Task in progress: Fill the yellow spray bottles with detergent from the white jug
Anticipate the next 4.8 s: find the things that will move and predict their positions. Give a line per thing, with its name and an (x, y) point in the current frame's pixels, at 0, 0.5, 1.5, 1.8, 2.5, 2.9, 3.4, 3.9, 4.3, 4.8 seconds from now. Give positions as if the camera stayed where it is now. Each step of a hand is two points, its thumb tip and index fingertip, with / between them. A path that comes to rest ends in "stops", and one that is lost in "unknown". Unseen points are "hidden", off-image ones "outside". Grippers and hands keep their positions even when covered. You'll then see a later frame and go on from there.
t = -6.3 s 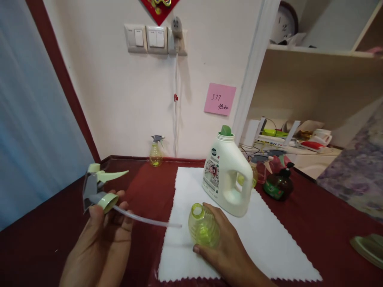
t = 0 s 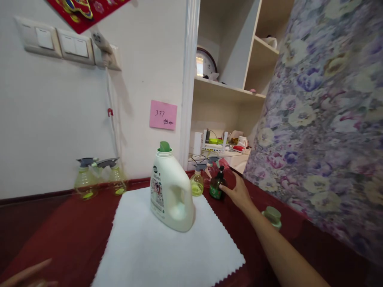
dark green pump bottle: (217, 187) (218, 186) (163, 259) (147, 280) outside outside outside outside outside outside
right hand: (223, 180)/(230, 171) (215, 181)/(220, 177) outside/(162, 228) outside/(150, 242) (150, 258)/(152, 226) (144, 250)/(139, 232) (138, 255)/(133, 256) (137, 255)/(136, 259) (135, 256)/(135, 259) (145, 254)/(134, 233)

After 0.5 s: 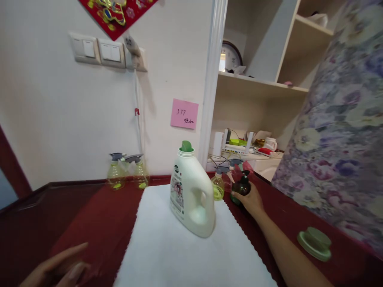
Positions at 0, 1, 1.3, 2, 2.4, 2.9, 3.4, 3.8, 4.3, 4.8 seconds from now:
dark green pump bottle: (241, 191) (184, 263) (167, 279) outside outside outside stops
right hand: (238, 185)/(243, 181) outside/(183, 230) outside/(170, 241) (172, 260)/(173, 227) (166, 252)/(162, 231) (161, 256)/(157, 256) (160, 256)/(158, 259) (158, 257)/(157, 258) (168, 256)/(158, 233) (169, 256)/(159, 238)

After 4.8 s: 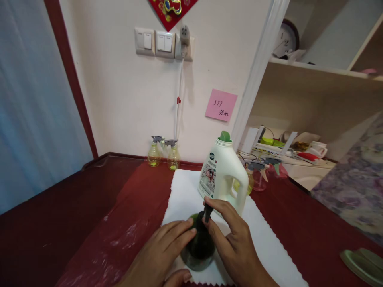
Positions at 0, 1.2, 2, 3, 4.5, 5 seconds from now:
left hand: (185, 270)/(195, 233) (184, 271)/(195, 233) (181, 264)/(192, 228) (175, 248)/(184, 230) outside unknown
right hand: (210, 218)/(205, 202) (206, 228)/(200, 216) (207, 224)/(204, 214) (207, 225)/(203, 214) unknown

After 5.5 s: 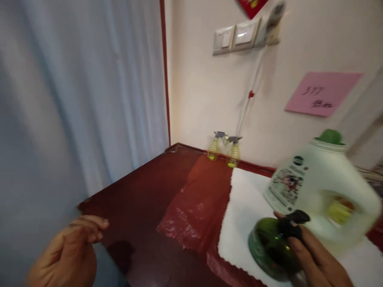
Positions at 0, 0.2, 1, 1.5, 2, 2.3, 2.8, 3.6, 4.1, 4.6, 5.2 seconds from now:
yellow translucent spray bottle: (233, 156) (233, 156) (233, 156) (233, 150) (239, 161) (238, 177) (241, 199) (239, 198) (240, 199) (248, 205) (271, 237)
gray and green spray head with tube: (234, 140) (234, 140) (234, 140) (233, 134) (240, 134) (238, 148) (238, 169) (235, 167) (235, 168) (239, 171) (260, 184)
dark green pump bottle: (275, 247) (276, 246) hidden hidden hidden (297, 235) (331, 243) outside outside outside outside
left hand: (84, 223)/(90, 243) (143, 201)/(151, 221) unknown
right hand: (289, 239)/(281, 219) (303, 234)/(288, 213) unknown

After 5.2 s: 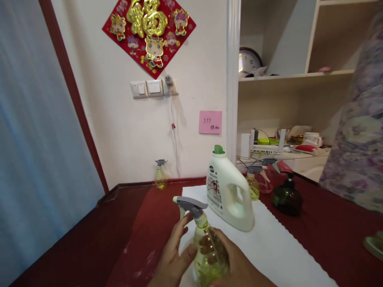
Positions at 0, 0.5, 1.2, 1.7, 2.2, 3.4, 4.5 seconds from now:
yellow translucent spray bottle: (210, 255) (203, 271) (201, 271) (205, 264) (208, 251) (196, 235) (196, 237)
gray and green spray head with tube: (191, 207) (181, 224) (100, 198) (158, 219) (159, 224) stops
white detergent jug: (228, 191) (228, 191) (228, 191) (228, 191) (228, 191) (231, 191) (249, 221)
left hand: (192, 244)/(191, 215) (179, 233)/(191, 224) (102, 196)/(115, 190) (161, 225)/(161, 229) (196, 253)/(194, 220) (198, 250)/(188, 219) (201, 251)/(191, 219)
right hand: outside/(198, 234) outside/(187, 252) outside/(190, 245) outside/(197, 237) outside/(204, 222) (235, 173)/(241, 165) (257, 233)/(251, 205)

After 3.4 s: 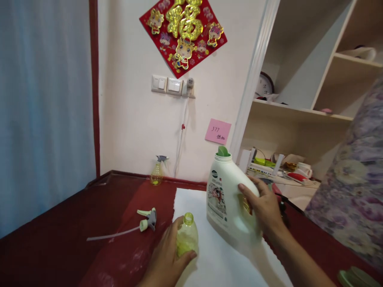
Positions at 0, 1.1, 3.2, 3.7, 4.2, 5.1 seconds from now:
yellow translucent spray bottle: (187, 238) (187, 239) hidden (185, 225) (184, 238) (187, 239)
white detergent jug: (232, 201) (252, 232) hidden hidden (252, 250) (254, 235)
right hand: (239, 184)/(243, 178) (256, 244)/(254, 217) unknown

